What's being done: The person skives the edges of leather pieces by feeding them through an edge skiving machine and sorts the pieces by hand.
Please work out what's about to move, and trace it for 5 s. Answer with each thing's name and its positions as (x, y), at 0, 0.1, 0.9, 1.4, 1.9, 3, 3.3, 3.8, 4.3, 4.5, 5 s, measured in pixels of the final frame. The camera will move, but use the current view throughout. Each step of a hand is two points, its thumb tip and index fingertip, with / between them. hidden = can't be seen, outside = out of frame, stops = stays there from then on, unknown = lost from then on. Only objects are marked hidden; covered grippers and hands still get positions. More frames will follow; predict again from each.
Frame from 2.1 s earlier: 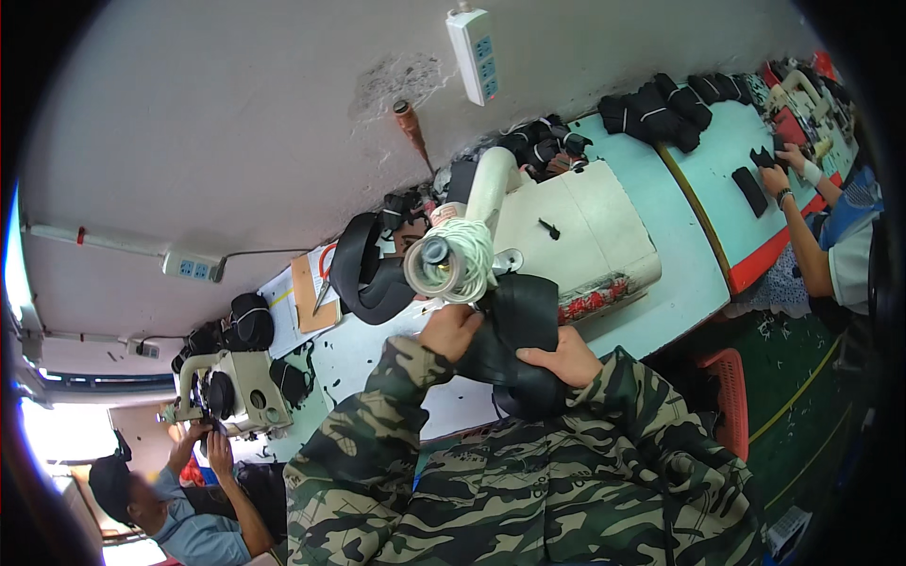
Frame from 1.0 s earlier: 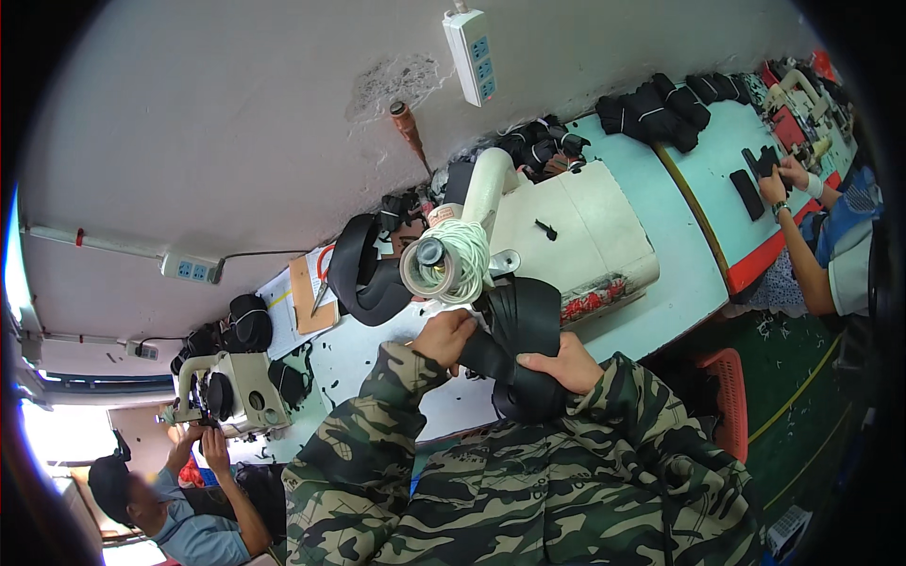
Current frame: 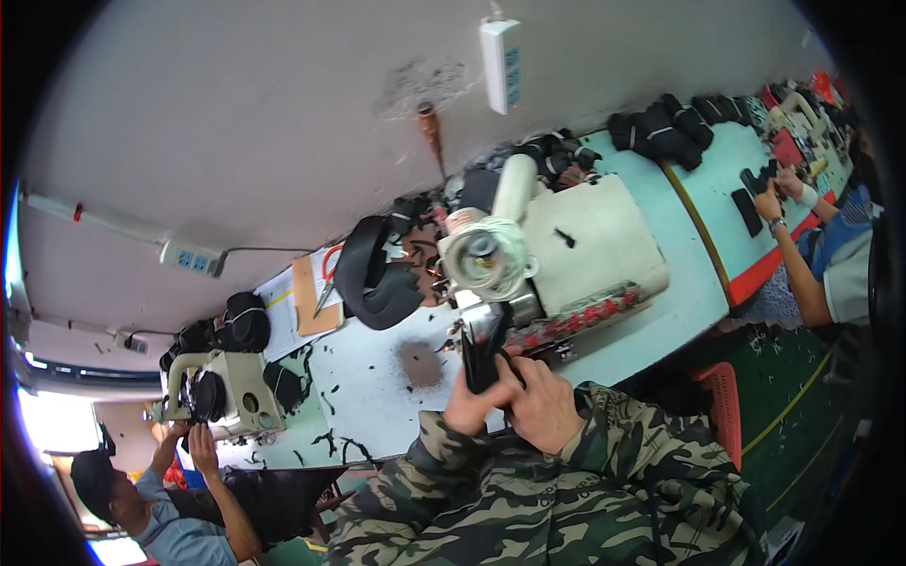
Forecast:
stack of black leather pieces: (483, 357) (444, 364) (401, 356) (429, 363) (431, 362) (427, 367) (426, 378) (426, 374) (424, 391) stops
curved black leather piece: hidden hidden hidden hidden hidden hidden hidden hidden (470, 378) (521, 358) (516, 334)
left hand: (505, 382)/(501, 340) (464, 382)/(483, 348) (394, 413)/(382, 376) (436, 320)/(431, 314) (435, 371)/(414, 344) (417, 370)/(403, 362) (413, 373)/(403, 370) (423, 380)/(412, 375) (446, 385)/(451, 379) (491, 363)/(492, 368) (477, 324)/(478, 319)
right hand: (514, 392)/(505, 362) (497, 412)/(479, 375) (410, 365)/(414, 353) (556, 366)/(569, 362) (556, 359)/(563, 356) (584, 358)/(582, 357) (541, 390)/(539, 384) (520, 330)/(530, 322) (507, 394)/(505, 388) (532, 353)/(529, 350) (546, 341)/(543, 340)

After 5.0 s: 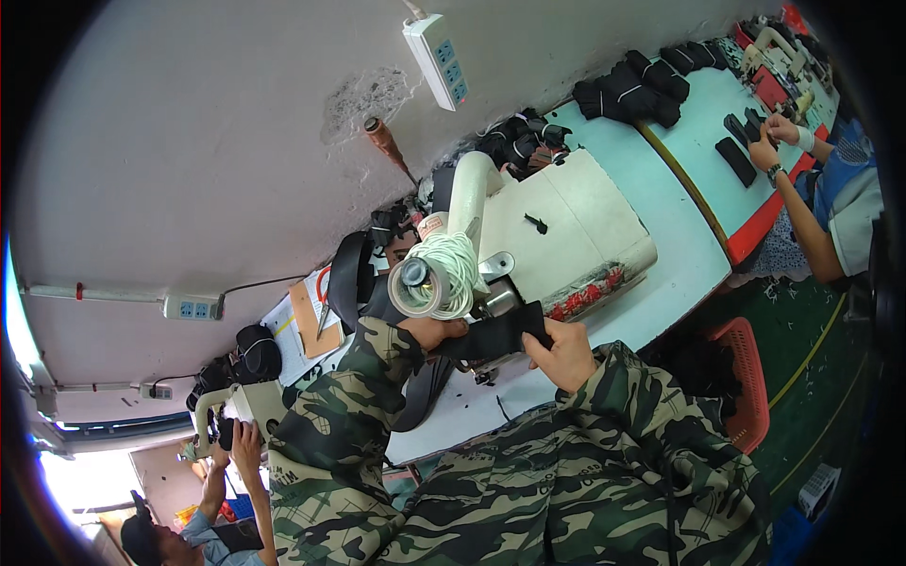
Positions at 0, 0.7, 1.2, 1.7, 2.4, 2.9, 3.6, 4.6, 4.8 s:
stack of black leather pieces: (422, 399) (422, 399) (422, 399) (422, 364) (388, 370) (471, 414) (453, 398) (456, 363) (460, 365)
curved black leather piece: (493, 337) (515, 323) (517, 240) (739, 155) (672, 264) stops
curved black leather piece: hidden hidden hidden hidden hidden hidden (495, 361) (504, 245) (519, 231)
left hand: (464, 326)/(465, 320) (470, 312)/(470, 291) (471, 325)/(470, 325) (436, 390)/(406, 360) (368, 359)/(372, 351) (462, 397)/(472, 392) (486, 359)/(493, 362) (463, 306)/(460, 306) (468, 322)/(460, 330)
right hand: (529, 336)/(528, 334) (548, 328)/(547, 330) (498, 292)/(505, 269) (708, 188)/(703, 187) (556, 364)/(551, 343) (393, 297)/(394, 263) (526, 380)/(520, 368) (497, 309)/(513, 288) (506, 259)/(502, 254)

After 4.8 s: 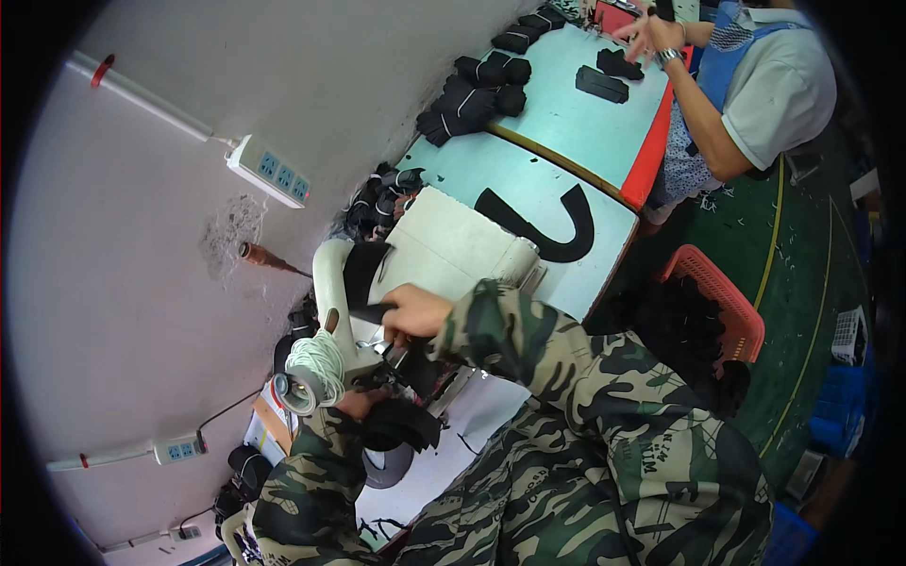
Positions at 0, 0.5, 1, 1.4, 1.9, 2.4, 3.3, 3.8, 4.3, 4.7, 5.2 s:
stack of black leather pieces: (402, 424) (409, 443) (422, 447) (395, 440) (386, 429) (392, 433) (402, 454) (368, 449) stops
curved black leather piece: (368, 304) (527, 179) (563, 254) (563, 254) (563, 254) (563, 254) hidden hidden hidden hidden hidden
curved black leather piece: hidden hidden (442, 400) (431, 386) (420, 330) (492, 278) (557, 257) (557, 257) (557, 257) (557, 257) hidden
curved black leather piece: hidden hidden hidden hidden hidden hidden (426, 396) (426, 339) (472, 280) (534, 218) (560, 254)
curved black leather piece: hidden hidden hidden hidden hidden hidden hidden (388, 424) (381, 439) (397, 458) (435, 419)
left hand: (390, 386)/(389, 394) (393, 438)/(398, 436) (408, 419)/(415, 417) (392, 396)/(394, 398) (370, 365)/(369, 364) (387, 414)/(394, 409) (402, 412)/(405, 416) (378, 365)/(377, 365) (381, 404)/(384, 408) (399, 448)/(407, 443) (423, 409)/(431, 409)
right hand: (387, 323)/(387, 317) (565, 213)/(554, 205) (450, 417)/(445, 409) (449, 382)/(451, 380) (450, 382)/(459, 376) (488, 280)/(481, 275) (457, 378)/(457, 373) (464, 379)/(464, 370) (469, 286)/(462, 277) (567, 228)/(560, 212) (453, 405)/(461, 404)

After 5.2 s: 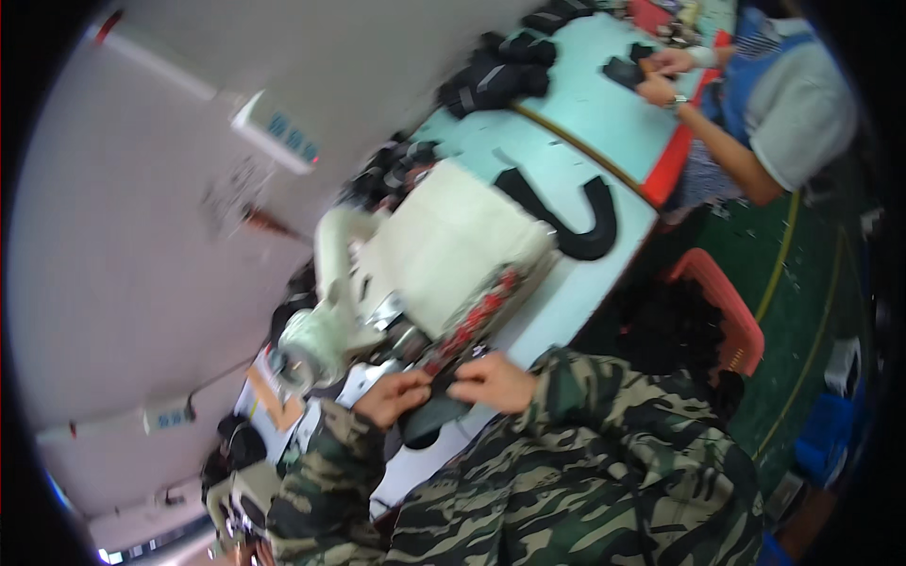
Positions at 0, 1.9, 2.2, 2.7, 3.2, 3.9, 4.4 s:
curved black leather piece: (436, 405) (562, 232) (574, 242) (574, 242) (554, 237) (468, 386) (418, 384)
left hand: (424, 394)/(433, 393) (404, 431)/(374, 400) (400, 430)/(374, 405) (401, 431)/(378, 412) (416, 442)/(404, 428) (448, 405)/(466, 406) (409, 390)/(414, 400)
right hand: (457, 392)/(464, 391) (590, 223)/(582, 205) (448, 317)/(449, 302) (435, 381)/(437, 377) (566, 250)/(567, 246) (489, 418)/(489, 411) (458, 362)/(458, 365)

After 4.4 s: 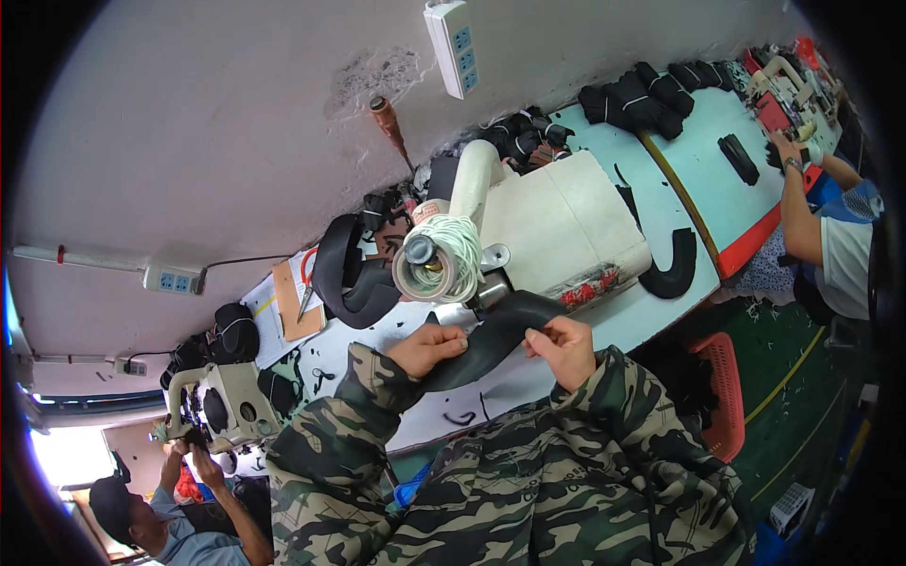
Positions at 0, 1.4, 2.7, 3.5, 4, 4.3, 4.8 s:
stack of black leather pieces: (391, 366) (391, 366) (422, 381) (403, 401) stops
curved black leather piece: (490, 340) (495, 378) (677, 260) (668, 281) stops
curved black leather piece: hidden hidden hidden (383, 373) (469, 363) (498, 347) (485, 334)
curved black leather piece: hidden hidden hidden hidden (485, 409) (477, 400) (432, 366)
left hand: (468, 344)/(467, 355) (445, 336)/(446, 328) (415, 344)/(405, 329) (366, 349)/(374, 339) (472, 363)/(488, 359) (473, 355)/(484, 355) (451, 303)/(446, 303)
right hand: (531, 335)/(526, 338) (514, 393)/(508, 388) (686, 265)/(670, 272) (438, 285)/(433, 236) (513, 373)/(497, 350) (526, 348)/(517, 334) (521, 339)/(522, 335)

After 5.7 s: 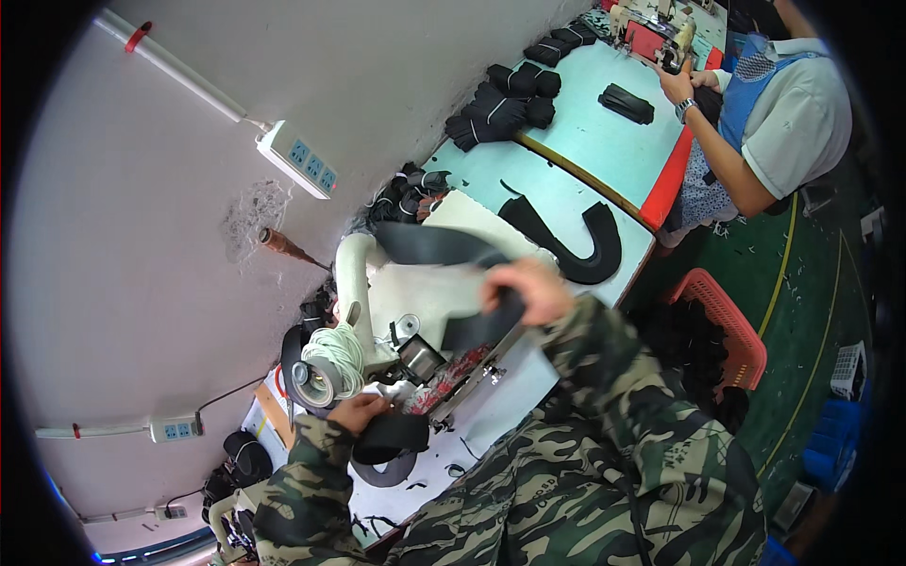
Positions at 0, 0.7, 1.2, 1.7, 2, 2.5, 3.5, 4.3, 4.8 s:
stack of black leather pieces: (389, 474) (389, 474) (389, 474) (389, 474) (389, 474) (401, 454) (400, 443) (397, 419) (378, 447)
curved black leather piece: (495, 276) (584, 270) (584, 270) (584, 270) (584, 270) (584, 270) hidden hidden hidden
curved black leather piece: (392, 436) (439, 426) (426, 393) (406, 328) (398, 313) (616, 126) (590, 267) stops
curved black leather piece: hidden hidden hidden hidden hidden hidden (432, 392) (416, 315) (522, 271)
left hand: (388, 403)/(391, 410) (423, 423)/(430, 422) (394, 384)/(392, 393) (393, 373)/(391, 382) (370, 387)/(366, 391) (410, 438)/(391, 429) (400, 393)/(407, 396) (386, 369)/(389, 372) (377, 420)/(382, 421)
right hand: (499, 300)/(489, 296) (494, 416)/(492, 397) (457, 388)/(459, 382) (431, 380)/(449, 366) (414, 346)/(418, 340) (612, 189)/(603, 177) (456, 390)/(452, 380) (443, 377)/(459, 365) (535, 302)/(520, 298)

